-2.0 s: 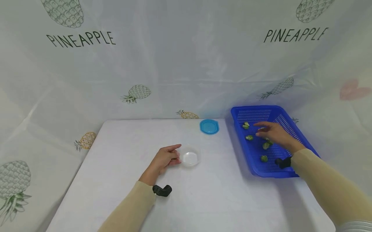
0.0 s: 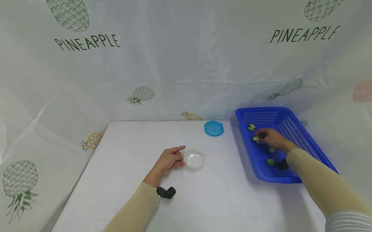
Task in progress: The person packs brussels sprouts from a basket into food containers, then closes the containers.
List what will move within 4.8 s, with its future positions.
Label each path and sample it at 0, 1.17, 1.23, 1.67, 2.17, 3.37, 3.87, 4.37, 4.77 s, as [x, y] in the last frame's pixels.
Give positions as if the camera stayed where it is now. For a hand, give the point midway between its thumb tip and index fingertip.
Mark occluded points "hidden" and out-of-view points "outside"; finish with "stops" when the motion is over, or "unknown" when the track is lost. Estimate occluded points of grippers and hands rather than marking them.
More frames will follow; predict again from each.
green brussels sprout: [256, 138] [264, 128] [264, 128] [260, 127] [251, 127] [228, 133] [216, 139] [204, 143] [196, 147]
right hand: [259, 140] [267, 128] [267, 128] [264, 128] [256, 129] [231, 134] [219, 139] [205, 144] [197, 147]

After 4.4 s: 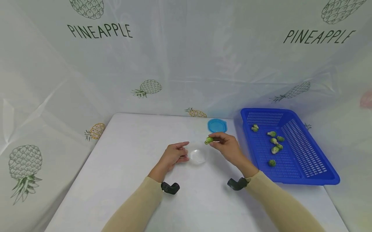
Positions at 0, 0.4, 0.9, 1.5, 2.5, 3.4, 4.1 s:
green brussels sprout: [209, 140] [201, 143] [198, 146] [193, 148] [193, 150] [196, 155] [196, 155]
right hand: [211, 141] [202, 144] [198, 147] [193, 149] [193, 152] [195, 146] [205, 140]

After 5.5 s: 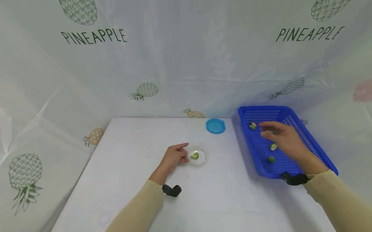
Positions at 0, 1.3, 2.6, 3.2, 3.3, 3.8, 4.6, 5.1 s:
green brussels sprout: [273, 147] [273, 147] [269, 151] [269, 143] [268, 141] [270, 134] [268, 127] [264, 126]
right hand: [264, 130] [278, 146] [272, 151] [271, 144] [272, 142] [274, 134] [272, 127] [269, 126]

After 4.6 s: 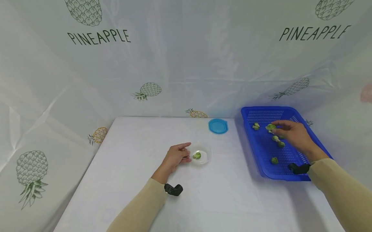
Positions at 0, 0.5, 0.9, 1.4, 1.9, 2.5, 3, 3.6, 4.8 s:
green brussels sprout: [271, 128] [267, 126] [259, 125] [248, 128] [232, 130] [216, 135] [209, 141] [206, 146] [204, 155]
right hand: [275, 128] [272, 126] [265, 126] [254, 129] [237, 130] [219, 136] [212, 142] [208, 147] [207, 147]

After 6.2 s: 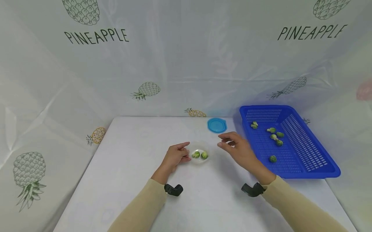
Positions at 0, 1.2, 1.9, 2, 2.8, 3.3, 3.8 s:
right hand: [221, 141] [271, 123] [276, 128] [275, 130] [276, 134] [277, 136] [277, 139]

